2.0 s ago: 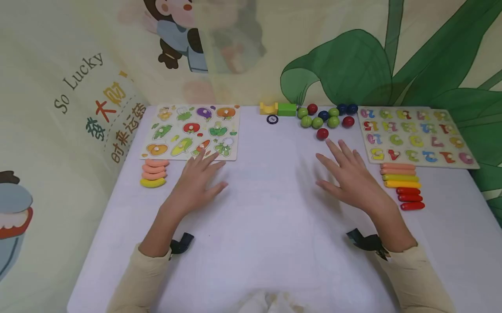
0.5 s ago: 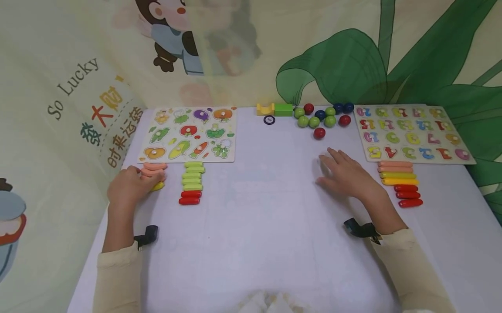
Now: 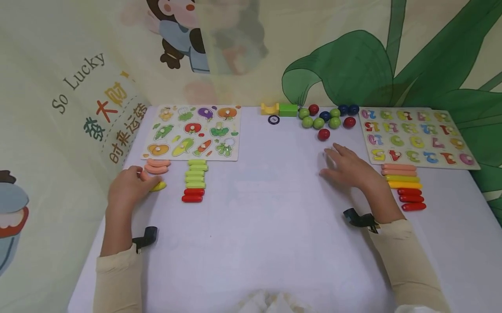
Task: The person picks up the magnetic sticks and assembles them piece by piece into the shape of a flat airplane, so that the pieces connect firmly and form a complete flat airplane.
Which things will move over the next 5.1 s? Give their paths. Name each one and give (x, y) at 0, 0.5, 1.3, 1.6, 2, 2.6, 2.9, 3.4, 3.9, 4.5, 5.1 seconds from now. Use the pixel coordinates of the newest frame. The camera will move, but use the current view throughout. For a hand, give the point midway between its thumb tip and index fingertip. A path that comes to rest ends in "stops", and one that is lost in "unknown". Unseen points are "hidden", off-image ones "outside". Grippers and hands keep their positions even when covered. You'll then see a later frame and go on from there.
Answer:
pink curved magnetic stick: (147, 177) (146, 178) (144, 181) (144, 182) (153, 188) (207, 186) (232, 183) (239, 179) (244, 169) (242, 176) (256, 191)
yellow curved magnetic stick: (158, 187) (156, 194) (159, 201) (159, 202) (160, 207) (209, 211) (232, 204) (241, 199) (237, 193) stops
left hand: (150, 178) (147, 179) (141, 184) (144, 185) (148, 192) (204, 190) (229, 185) (235, 187) (249, 217) (249, 217) (248, 212)
right hand: (322, 163) (321, 166) (300, 168) (285, 172) (284, 174) (255, 179) (254, 179) (244, 179) (248, 171) (237, 175) (257, 189)

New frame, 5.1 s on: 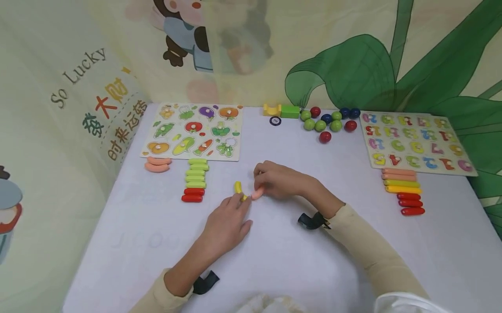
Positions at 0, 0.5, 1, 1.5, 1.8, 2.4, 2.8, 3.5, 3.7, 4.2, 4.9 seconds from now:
pink curved magnetic stick: (258, 192) (255, 165) (239, 175) (237, 178) stops
short red magnetic stick: (192, 198) (192, 198) (192, 198) (192, 198) (192, 198) (192, 198) (190, 205) (257, 173) (268, 171) (259, 172) (251, 171)
left hand: (250, 213) (250, 211) (250, 211) (246, 215) (242, 216) (222, 232) (217, 236) (231, 223) (234, 222) (237, 220) (237, 227)
right hand: (258, 190) (251, 167) (237, 175) (236, 176) (231, 178) (196, 200) (195, 205) (258, 177) (269, 175) (260, 175) (237, 175)

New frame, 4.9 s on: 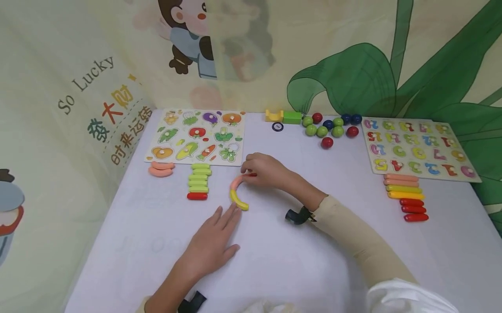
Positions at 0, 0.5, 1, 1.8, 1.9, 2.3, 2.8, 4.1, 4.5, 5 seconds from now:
yellow curved magnetic stick: (237, 201) (237, 201) (237, 201) (237, 201) (237, 201) (237, 201) (242, 208) (248, 212) stops
short red magnetic stick: (253, 175) (259, 176) (259, 176) (259, 176) (259, 176) (259, 176) (260, 180) (266, 182) stops
short red magnetic stick: (197, 196) (197, 196) (199, 202) (260, 206) (259, 207) (258, 208) (258, 211) (267, 214) stops
red magnetic ball: (327, 143) (327, 143) (327, 143) (327, 143) (327, 143) (327, 143) (327, 143) (302, 161) (284, 178) (282, 179)
left hand: (240, 231) (244, 248) (243, 248) (239, 237) (238, 235) (237, 230) (245, 202) (261, 184) stops
right hand: (240, 179) (195, 199) (201, 204) (260, 210) (259, 210) (256, 213) (260, 208) (297, 163) (278, 181) (288, 162)

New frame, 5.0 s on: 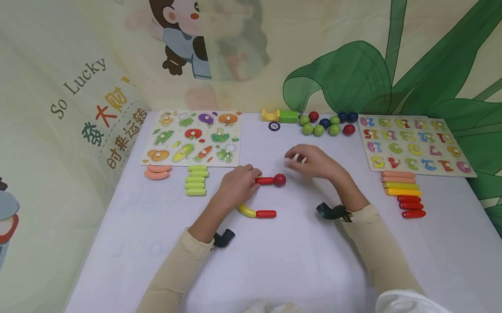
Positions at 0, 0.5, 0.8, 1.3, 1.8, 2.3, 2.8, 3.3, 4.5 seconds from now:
dark blue magnetic ball: (325, 123) (325, 123) (323, 122) (325, 119) (312, 159) (290, 205) (284, 211) stops
left hand: (259, 182) (258, 193) (258, 207) (258, 215) (258, 215) (259, 216) (260, 216) (257, 214) (258, 226)
right hand: (285, 162) (325, 120) (324, 122) (323, 119) (307, 159) (282, 210) (277, 216) (274, 217) (277, 161)

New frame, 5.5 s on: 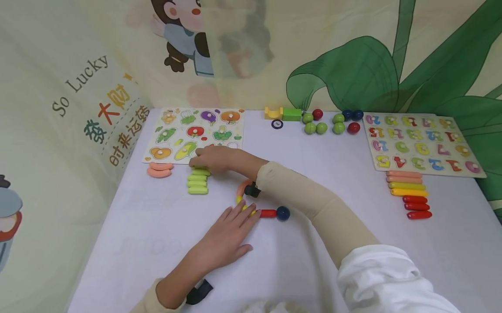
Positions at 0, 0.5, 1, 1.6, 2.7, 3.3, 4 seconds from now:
short light green magnetic stick: (199, 167) (215, 165) (279, 158) (281, 166) stops
short light green magnetic stick: (201, 172) (201, 172) (201, 172) (201, 172) (201, 172) (202, 174) (250, 173)
right hand: (197, 168) (212, 168) (274, 152) (279, 159) (239, 157) (201, 175) (245, 170)

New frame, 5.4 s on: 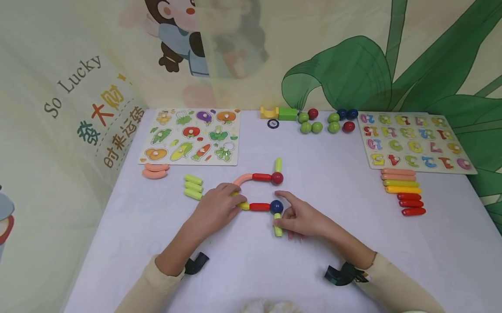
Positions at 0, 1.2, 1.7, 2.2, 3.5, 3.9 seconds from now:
yellow curved magnetic stick: (243, 206) (246, 201) (245, 198) (246, 198) (241, 195) hidden
short red magnetic stick: (262, 177) (263, 169) stops
red magnetic ball: (277, 178) (277, 168) stops
short light green magnetic stick: (278, 165) (277, 155) stops
left hand: (242, 208) (245, 202) (245, 201) (245, 201) (269, 158) (274, 153)
right hand: (272, 209) (276, 168) (276, 167) (272, 161) (355, 115) (353, 110)

